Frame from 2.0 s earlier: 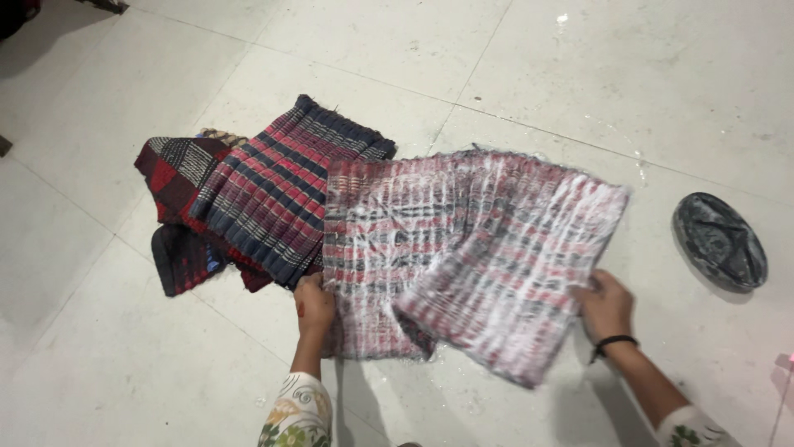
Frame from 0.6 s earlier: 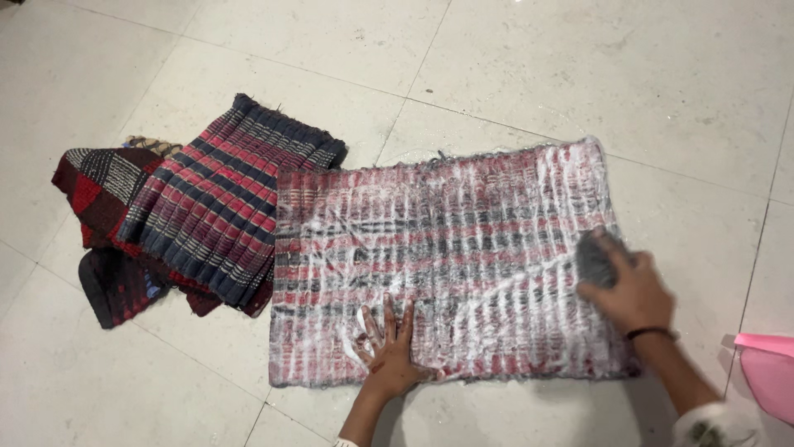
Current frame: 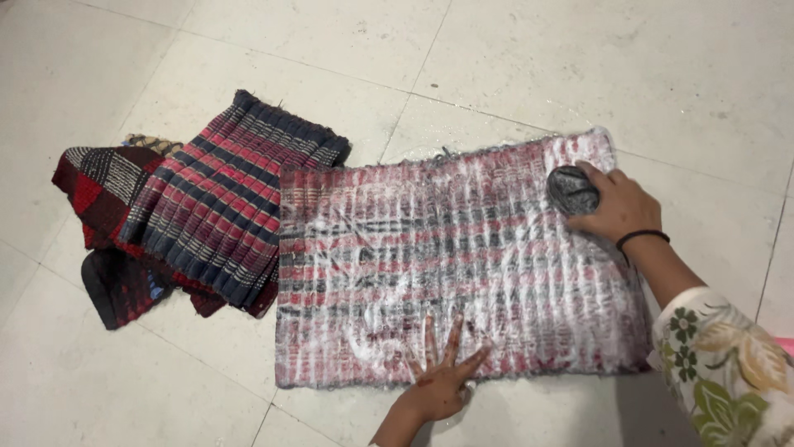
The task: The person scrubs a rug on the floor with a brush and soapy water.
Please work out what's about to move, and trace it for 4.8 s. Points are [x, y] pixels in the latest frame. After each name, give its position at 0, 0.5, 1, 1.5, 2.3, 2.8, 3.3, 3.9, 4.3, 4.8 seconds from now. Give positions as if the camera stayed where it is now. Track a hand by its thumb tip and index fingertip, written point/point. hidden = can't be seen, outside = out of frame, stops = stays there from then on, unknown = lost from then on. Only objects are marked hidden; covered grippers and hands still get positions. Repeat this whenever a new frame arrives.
soapy red and grey striped rug: [454, 266] [454, 266] [454, 266] [454, 266] [454, 266] [456, 265] [459, 256] [460, 261] [496, 251] [496, 253]
dark oval scrub brush: [579, 195] [524, 198] [495, 187] [500, 153] [489, 251] [558, 300] [525, 303] [540, 304] [604, 256] [453, 321]
left hand: [470, 394]/[490, 346] [478, 391]/[492, 353] [481, 392]/[495, 352] [486, 389]/[497, 350] [486, 395]/[496, 354] [324, 334]/[293, 321] [307, 327]/[274, 324] [309, 337]/[282, 337] [366, 369]/[347, 354] [359, 371]/[339, 352]
right hand: [562, 244]/[560, 189] [521, 238]/[517, 183] [489, 226]/[486, 175] [478, 191]/[498, 161] [477, 277]/[501, 239] [531, 318]/[586, 303] [536, 319]/[568, 293] [620, 291]/[648, 286] [596, 268]/[625, 227] [443, 362]/[456, 318]

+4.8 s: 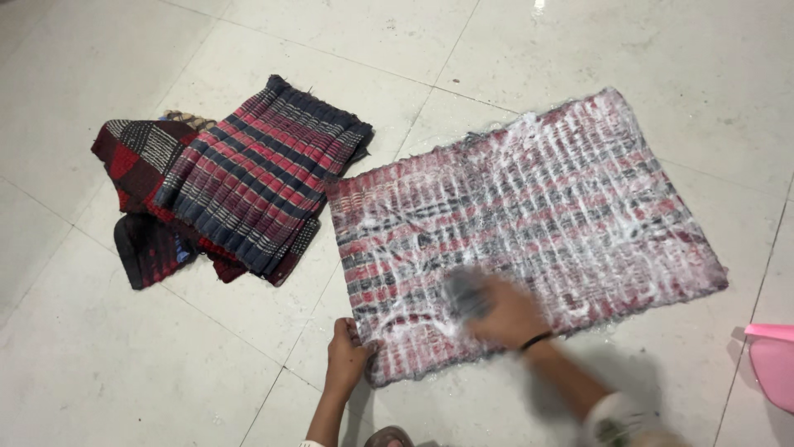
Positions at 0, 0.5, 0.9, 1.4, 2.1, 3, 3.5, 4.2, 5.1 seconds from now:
dark oval scrub brush: [470, 298] [676, 246] [526, 300] [432, 340] [509, 248] [356, 294] [340, 251] [369, 291] [443, 234]
left hand: [377, 342]/[358, 324] [369, 348]/[354, 341] [356, 348]/[344, 341] [371, 349]/[354, 344] [450, 371]/[421, 318] unknown
right hand: [463, 330]/[476, 293] [615, 269]/[656, 231] [521, 333]/[527, 277] [444, 353]/[444, 308] [516, 281]/[513, 222] [347, 295]/[313, 277] [337, 257]/[309, 206] [379, 299]/[359, 270] [435, 244]/[452, 213]

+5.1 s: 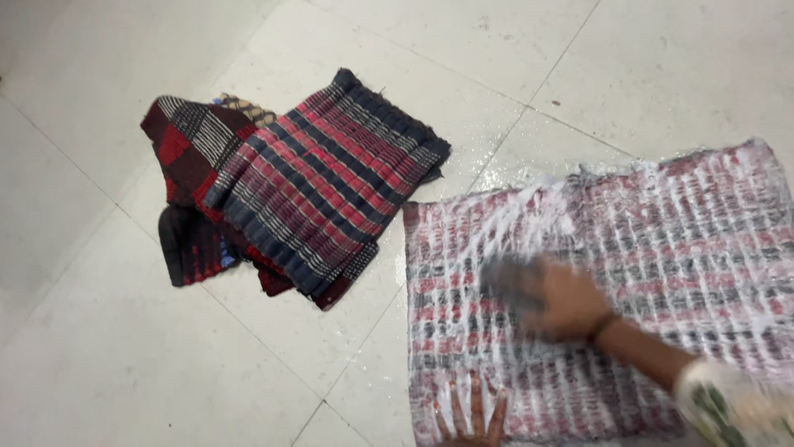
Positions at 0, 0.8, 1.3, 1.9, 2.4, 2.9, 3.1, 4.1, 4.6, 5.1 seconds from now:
dark oval scrub brush: [516, 284] [638, 298] [691, 292] [422, 285] [415, 283] [422, 264] [412, 220] [767, 190] [531, 211] [543, 228]
left hand: [530, 445]/[495, 378] outside/[497, 387] [515, 429]/[481, 360] [501, 414]/[472, 336] [498, 403]/[467, 335] [497, 406]/[467, 333] [494, 407]/[470, 329] [496, 405]/[467, 324] [484, 409]/[457, 326] [484, 408]/[457, 326]
right hand: [512, 303]/[533, 265] [626, 342]/[628, 290] [661, 324]/[689, 270] [440, 317]/[410, 276] [441, 321]/[402, 291] [427, 309]/[404, 264] [411, 257]/[403, 215] [716, 212]/[767, 198] [528, 229]/[519, 217] [539, 251]/[550, 234]

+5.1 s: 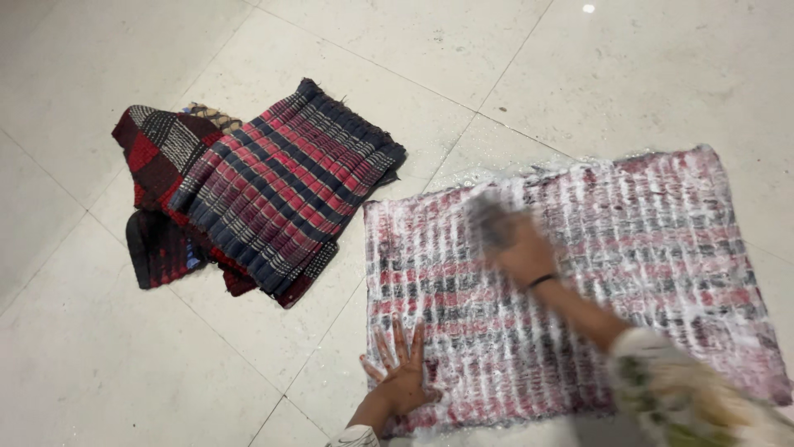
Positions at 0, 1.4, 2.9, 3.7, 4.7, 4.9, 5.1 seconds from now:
dark oval scrub brush: [493, 226] [485, 346] [681, 360] [741, 330] [480, 328] [628, 289] [694, 288]
right hand: [488, 248]/[500, 232] [483, 380]/[470, 323] [650, 379]/[660, 343] [683, 338]/[740, 304] [477, 360]/[486, 317] [596, 302]/[615, 295] [643, 299]/[698, 269]

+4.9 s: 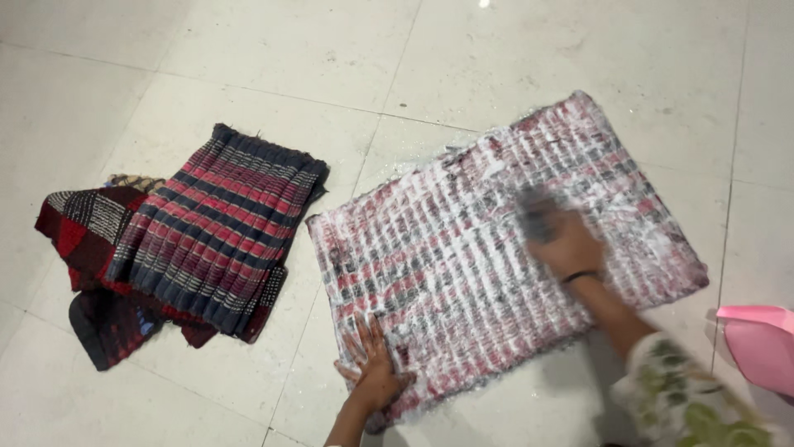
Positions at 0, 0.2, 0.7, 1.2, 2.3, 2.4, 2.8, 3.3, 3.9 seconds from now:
soapy red and grey striped rug: [496, 258] [496, 258] [496, 258] [496, 256] [462, 271] stops
dark oval scrub brush: [540, 217] [589, 201] [535, 237] [502, 266] stops
left hand: [416, 374]/[368, 313] [420, 374]/[370, 313] [417, 373]/[369, 312] [419, 380]/[390, 319] [298, 346]/[287, 328] [328, 338]/[313, 321] [440, 340]/[430, 302] [471, 327]/[439, 283] [452, 337]/[431, 297]
right hand: [524, 239]/[539, 230] [561, 225]/[596, 188] [523, 283]/[573, 236] [529, 301]/[570, 269] [468, 368]/[458, 319] [474, 366]/[466, 321] [501, 332]/[498, 313] [544, 303]/[560, 264] [517, 282]/[534, 252]

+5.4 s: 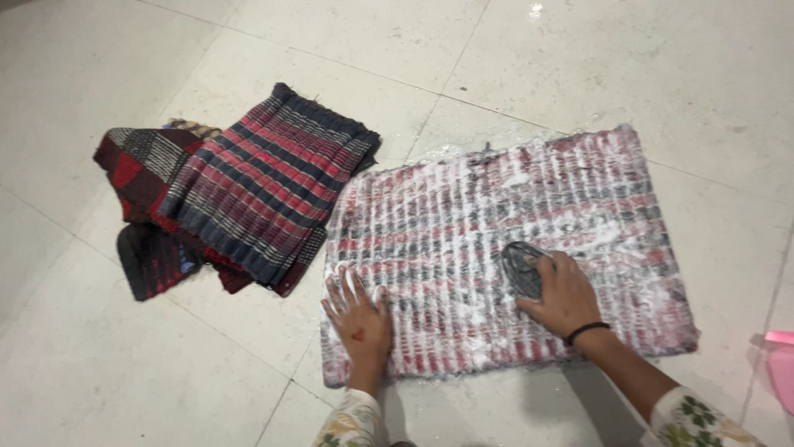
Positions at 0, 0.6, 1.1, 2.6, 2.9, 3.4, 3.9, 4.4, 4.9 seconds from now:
left hand: [383, 289]/[351, 265] [404, 301]/[365, 282] [419, 301]/[400, 271] [414, 281]/[377, 257] [495, 293]/[460, 252] [488, 315]/[458, 278] [494, 311]/[462, 275] [518, 269]/[506, 225] [463, 261]/[429, 245]

